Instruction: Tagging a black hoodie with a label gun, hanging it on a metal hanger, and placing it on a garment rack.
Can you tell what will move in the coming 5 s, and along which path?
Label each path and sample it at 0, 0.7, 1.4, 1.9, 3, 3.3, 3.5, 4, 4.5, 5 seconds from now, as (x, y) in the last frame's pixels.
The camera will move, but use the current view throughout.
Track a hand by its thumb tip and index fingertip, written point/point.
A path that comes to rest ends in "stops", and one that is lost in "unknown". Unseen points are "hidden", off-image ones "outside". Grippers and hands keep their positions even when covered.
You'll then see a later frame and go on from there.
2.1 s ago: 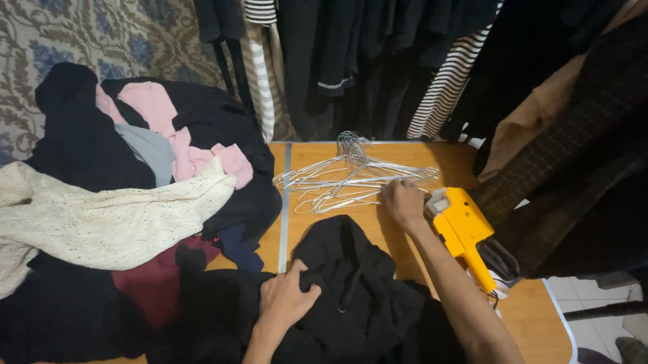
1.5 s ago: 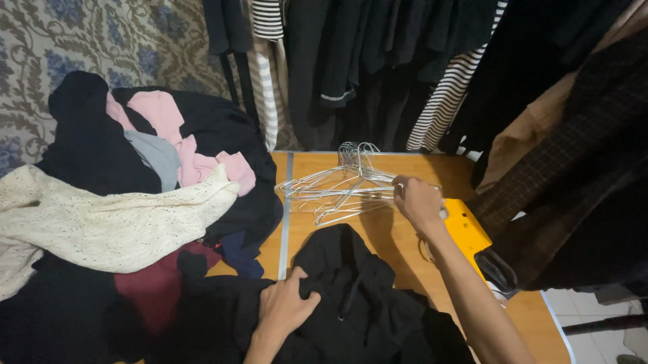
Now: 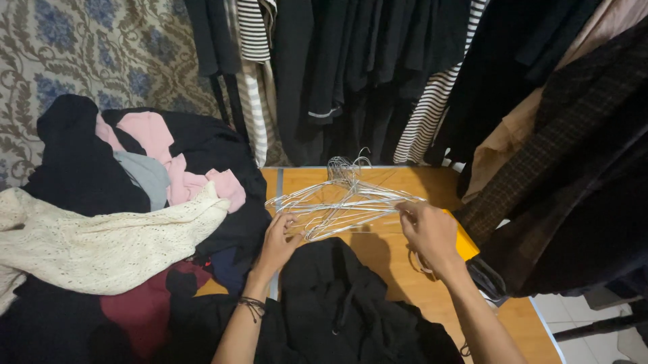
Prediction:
metal wire hanger: (356, 212) (356, 216) (346, 216) (344, 217) (342, 217) (341, 214) (340, 213) (342, 218) (352, 222) (363, 222)
left hand: (302, 232)/(295, 222) (294, 231)/(288, 216) (295, 228)/(278, 209) (291, 221)/(293, 222) (289, 220)/(291, 225) (290, 219)/(291, 224) (289, 220)/(292, 224) (285, 218)/(287, 222) (278, 216)/(279, 219) (280, 217)/(281, 219)
right hand: (402, 216)/(398, 207) (405, 220)/(400, 212) (384, 222)/(382, 216) (377, 227)/(375, 220) (379, 218)/(373, 209) (372, 213)/(370, 208) (369, 209)/(367, 203) (380, 221)/(377, 215) (400, 234)/(396, 228) (422, 238)/(414, 227)

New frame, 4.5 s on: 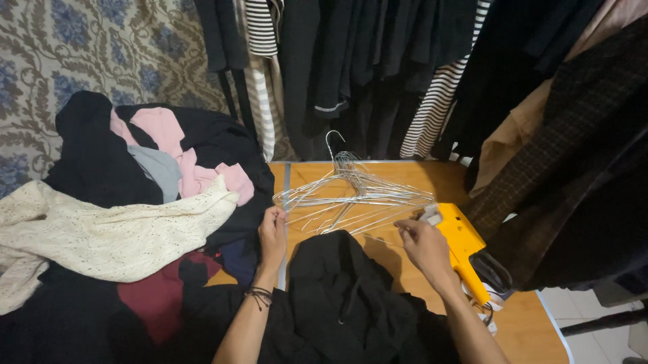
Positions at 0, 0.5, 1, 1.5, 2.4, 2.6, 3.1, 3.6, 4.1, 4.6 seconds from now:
black hoodie: (342, 315) (342, 315) (342, 315) (342, 315) (342, 315) (342, 315) (342, 315) (342, 315) (342, 315) (351, 343)
metal wire hanger: (354, 217) (366, 218) (363, 213) (375, 227) (398, 259) (399, 259) (401, 239) (356, 263) (369, 256) (377, 228)
left hand: (282, 212)/(283, 215) (284, 213)/(284, 215) (286, 215)/(286, 217) (284, 213)/(284, 215) (297, 215)/(296, 215) (300, 217)/(297, 216) (313, 235)/(307, 220) (322, 235)/(341, 227) (341, 256)/(345, 234) (346, 315)/(319, 272)
right hand: (403, 229)/(399, 223) (425, 233)/(417, 222) (415, 222)/(411, 214) (429, 236)/(421, 227) (461, 276)/(456, 271) (461, 279)/(455, 277) (430, 278)/(424, 274) (403, 299)/(390, 289) (403, 236)/(388, 238) (409, 215)/(403, 216)

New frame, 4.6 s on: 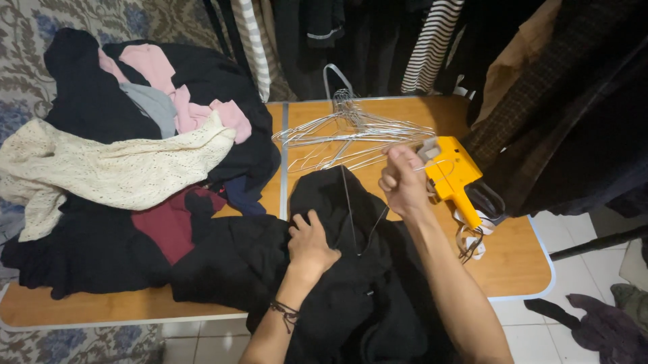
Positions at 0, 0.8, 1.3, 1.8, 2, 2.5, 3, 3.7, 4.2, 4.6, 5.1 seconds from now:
black hoodie: (342, 275) (327, 268) (317, 269) (304, 272) (299, 276) (290, 281) (291, 275) (294, 277) (284, 271) (298, 271) (305, 277)
metal wire hanger: (364, 167) (398, 124) (322, 161) (317, 205) (317, 212) (322, 209) (321, 211) (322, 213) (330, 214) (340, 221) (345, 222)
left hand: (338, 252)/(311, 214) (305, 212)/(287, 187) (299, 213)/(271, 193) (272, 210)/(237, 193) (271, 207)/(240, 190) (275, 198)/(258, 174) (271, 194)/(253, 171) (253, 206)/(245, 200) (231, 187)/(230, 158) (247, 173)/(235, 144) (304, 192)/(291, 148)
right hand: (396, 151)/(391, 153) (442, 100)/(425, 105) (362, 158)/(357, 165) (360, 211)/(357, 211) (358, 221)/(355, 221) (375, 215)/(369, 200) (375, 277)/(378, 258) (300, 205)/(263, 170) (302, 215)/(258, 194) (293, 226)/(287, 217) (291, 236)/(283, 229)

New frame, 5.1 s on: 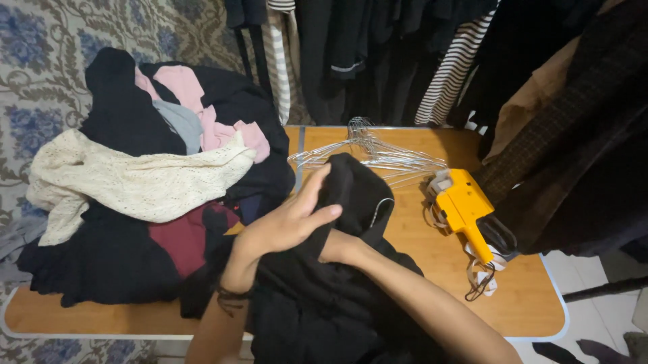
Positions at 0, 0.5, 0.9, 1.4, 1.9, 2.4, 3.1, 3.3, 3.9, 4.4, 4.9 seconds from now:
black hoodie: (329, 288) (331, 284) (343, 285) (352, 283) (358, 280) (359, 274) (358, 275) (358, 271) (360, 268) (363, 273) (356, 276)
metal wire hanger: (359, 241) (362, 241) (359, 239) (365, 234) (359, 220) (347, 207) (359, 205) (361, 200) (360, 190) (352, 200) (349, 203)
left hand: (332, 207)/(323, 164) (308, 229)/(294, 225) (307, 242)/(298, 231) (306, 240)/(291, 230) (314, 227)/(297, 227) (295, 213)/(280, 215) (316, 226)/(291, 221) (294, 227)/(274, 218) (295, 222)/(279, 220) (294, 217)/(280, 216) (288, 213)/(270, 219)
right hand: (306, 250)/(298, 242) (332, 243)/(325, 235) (373, 215)/(369, 201) (376, 197)/(384, 201) (398, 177)/(394, 155) (457, 214)/(455, 211) (426, 223)/(444, 234) (438, 217)/(455, 228) (433, 208)/(462, 224) (431, 212)/(444, 215) (446, 224)/(458, 241)

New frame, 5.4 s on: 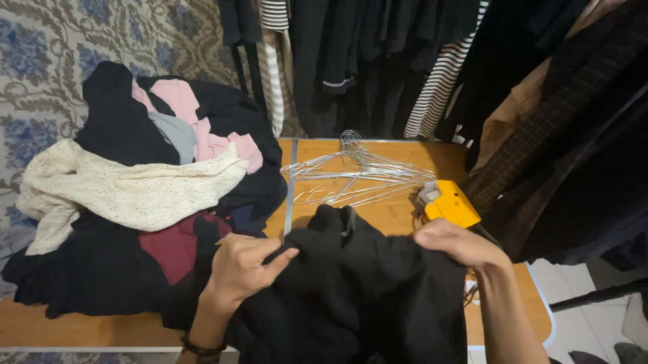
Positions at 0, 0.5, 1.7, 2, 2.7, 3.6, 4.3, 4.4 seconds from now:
black hoodie: (349, 295) (340, 283) (324, 286) (340, 281) (356, 273) (343, 236) (335, 288) (336, 289)
metal wire hanger: (346, 238) (323, 213) (344, 272) (330, 251) (328, 204) (327, 128) (334, 236) (332, 242)
left hand: (293, 249)/(270, 255) (263, 226)/(242, 241) (300, 280)/(291, 283) (288, 254)/(278, 265) (274, 207)/(257, 221) (276, 158)/(262, 149) (326, 242)/(318, 237) (319, 246)/(309, 250)
right hand: (424, 239)/(436, 253) (423, 249)/(434, 221) (445, 310)/(440, 306) (460, 297)/(457, 283) (515, 268)/(502, 272) (417, 143)/(423, 142) (419, 225)/(413, 226) (416, 231)/(411, 232)

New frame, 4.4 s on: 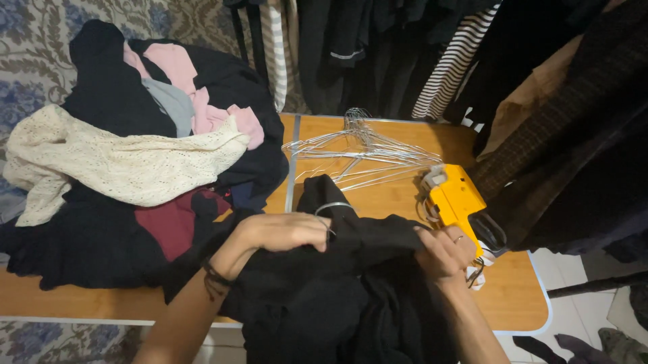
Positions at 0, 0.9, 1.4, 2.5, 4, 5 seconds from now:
black hoodie: (339, 288) (340, 287) (342, 276) (351, 282) (325, 225) (291, 213)
metal wire hanger: (336, 238) (362, 236) (370, 215) (349, 212) (290, 96) (241, 74)
left hand: (323, 242)/(312, 245) (297, 187)/(301, 181) (265, 302)/(255, 298) (287, 238)/(276, 226) (200, 103)/(185, 119) (130, 124)/(112, 171)
right hand: (426, 229)/(422, 230) (436, 246)/(433, 245) (443, 234)/(442, 229) (415, 219)/(428, 219) (453, 233)/(449, 224) (471, 273)/(477, 262)

